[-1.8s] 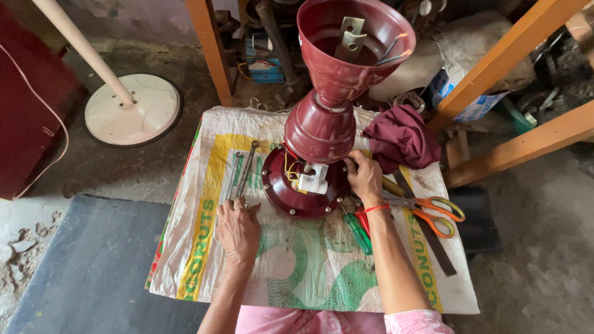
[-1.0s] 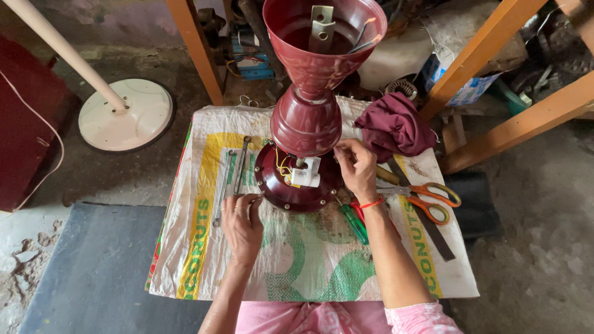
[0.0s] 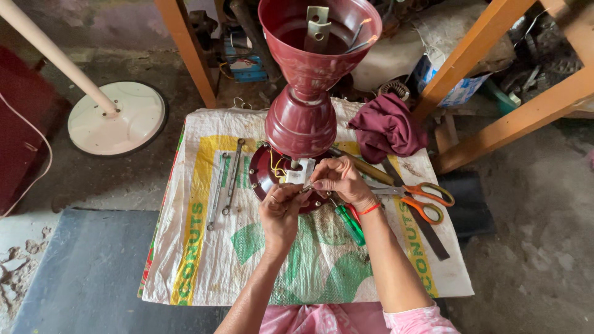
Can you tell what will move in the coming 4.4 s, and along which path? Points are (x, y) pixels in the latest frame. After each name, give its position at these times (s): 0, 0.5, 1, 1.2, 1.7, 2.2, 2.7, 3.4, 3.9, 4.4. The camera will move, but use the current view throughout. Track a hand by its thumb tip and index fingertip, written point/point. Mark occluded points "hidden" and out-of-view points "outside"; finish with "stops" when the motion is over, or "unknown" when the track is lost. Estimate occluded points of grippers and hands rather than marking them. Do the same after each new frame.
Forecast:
white capacitor with yellow wires: (300, 173) (300, 173) (300, 173) (300, 173) (300, 173) (300, 173) (300, 173) (300, 173) (293, 182) (236, 168)
small metal bolt: (307, 188) (323, 192) hidden hidden hidden (348, 159) (303, 195) (300, 202) (334, 159) (320, 172)
left hand: (302, 194)/(303, 189) (314, 207)/(308, 198) (258, 175)/(241, 166) (261, 178)/(245, 166) (261, 183)/(248, 176) (261, 184)/(247, 176) (298, 205)/(289, 191) (296, 204)/(296, 191) (301, 189)/(283, 172) (249, 174)/(227, 162)
right hand: (315, 185)/(315, 180) (332, 187)/(330, 184) (343, 183)/(343, 182) (345, 181)/(344, 176) (350, 175)/(344, 168) (356, 157)/(354, 155) (309, 193)/(308, 191) (307, 198)/(303, 199) (343, 159)/(341, 158) (331, 168)/(328, 167)

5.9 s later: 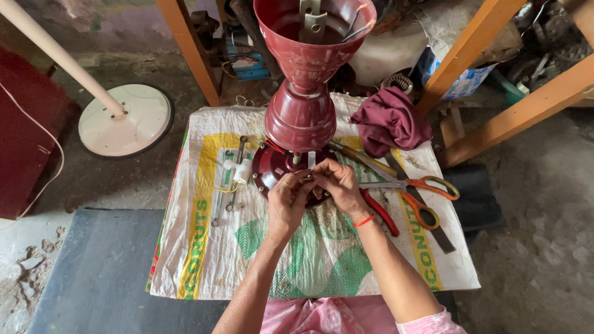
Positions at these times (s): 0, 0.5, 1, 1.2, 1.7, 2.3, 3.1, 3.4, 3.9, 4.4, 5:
left hand: (307, 183)/(305, 175) (305, 183)/(304, 172) (300, 176)/(303, 170) (306, 183)/(309, 174) (317, 195)/(312, 173) (304, 182)/(306, 182) stops

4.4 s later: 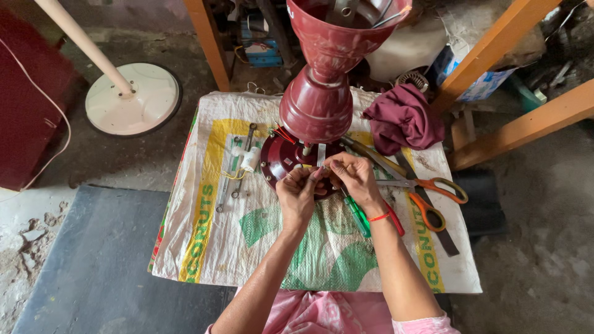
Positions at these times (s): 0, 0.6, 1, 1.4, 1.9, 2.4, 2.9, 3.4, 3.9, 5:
left hand: (317, 170)/(320, 170) (316, 170)/(319, 170) (316, 170)/(319, 170) (317, 169)/(320, 171) (317, 170)/(319, 171) (317, 168)/(320, 171) (315, 169)/(317, 172) (326, 191)/(325, 190) (314, 229)/(315, 223) (244, 166)/(236, 147)
right hand: (330, 162)/(325, 163) (335, 165)/(329, 161) (329, 172)/(329, 167) (328, 166)/(327, 171) (333, 163)/(326, 167) (331, 175)/(330, 166) (337, 166)/(338, 164) (359, 166)/(357, 163) (302, 186)/(302, 181) (269, 219)/(258, 216)

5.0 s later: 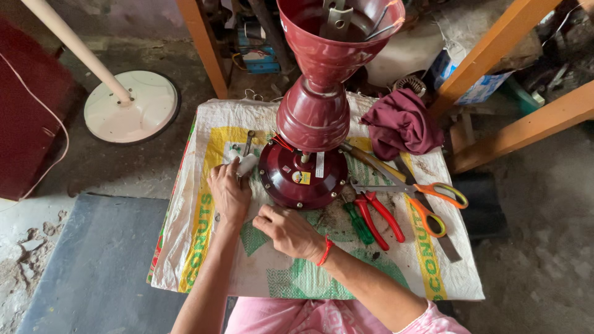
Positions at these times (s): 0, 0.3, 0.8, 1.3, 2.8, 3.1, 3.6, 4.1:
left hand: (244, 173)/(237, 154) (252, 173)/(240, 163) (251, 177)/(244, 171) (275, 178)/(264, 160) (266, 156)/(269, 146) stops
right hand: (269, 226)/(259, 223) (307, 176)/(306, 174) (324, 160)/(323, 156) (315, 166)/(317, 164) (308, 163)/(315, 164) (311, 164)/(316, 167) (311, 159)/(315, 162) (306, 164)/(317, 162)

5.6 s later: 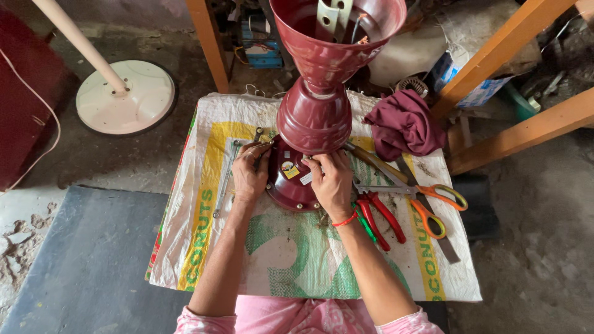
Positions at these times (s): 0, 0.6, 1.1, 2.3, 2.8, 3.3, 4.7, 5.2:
left hand: (267, 153)/(268, 144) (267, 154)/(269, 144) (268, 154)/(268, 145) (267, 151)/(267, 142) (236, 149)/(235, 145) (237, 157)/(236, 153) (265, 213)/(262, 203) (256, 209)/(257, 205)
right hand: (306, 158)/(312, 159) (308, 158)/(312, 157) (311, 156)/(312, 158) (307, 169)/(311, 171) (268, 221)/(266, 217) (264, 218)/(264, 217) (353, 151)/(352, 157) (364, 149)/(359, 150)

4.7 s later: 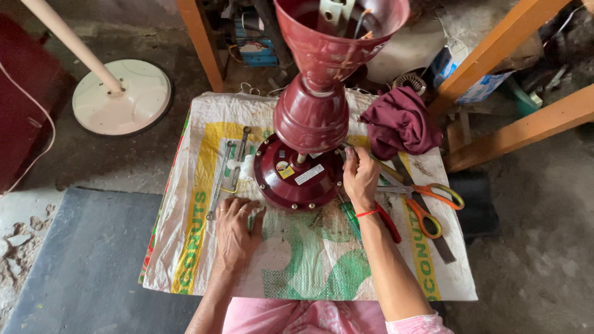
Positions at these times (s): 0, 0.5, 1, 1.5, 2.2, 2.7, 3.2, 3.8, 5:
left hand: (259, 213)/(256, 202) (250, 208)/(252, 204) (245, 212)/(245, 202) (247, 211)/(245, 204) (250, 207)/(247, 204) (253, 208)/(248, 207) (196, 209)/(186, 198) (223, 198)/(220, 188) (334, 255)/(321, 254)
right hand: (348, 147)/(347, 154) (360, 145)/(355, 146) (352, 164)/(351, 155) (350, 171)/(353, 157) stops

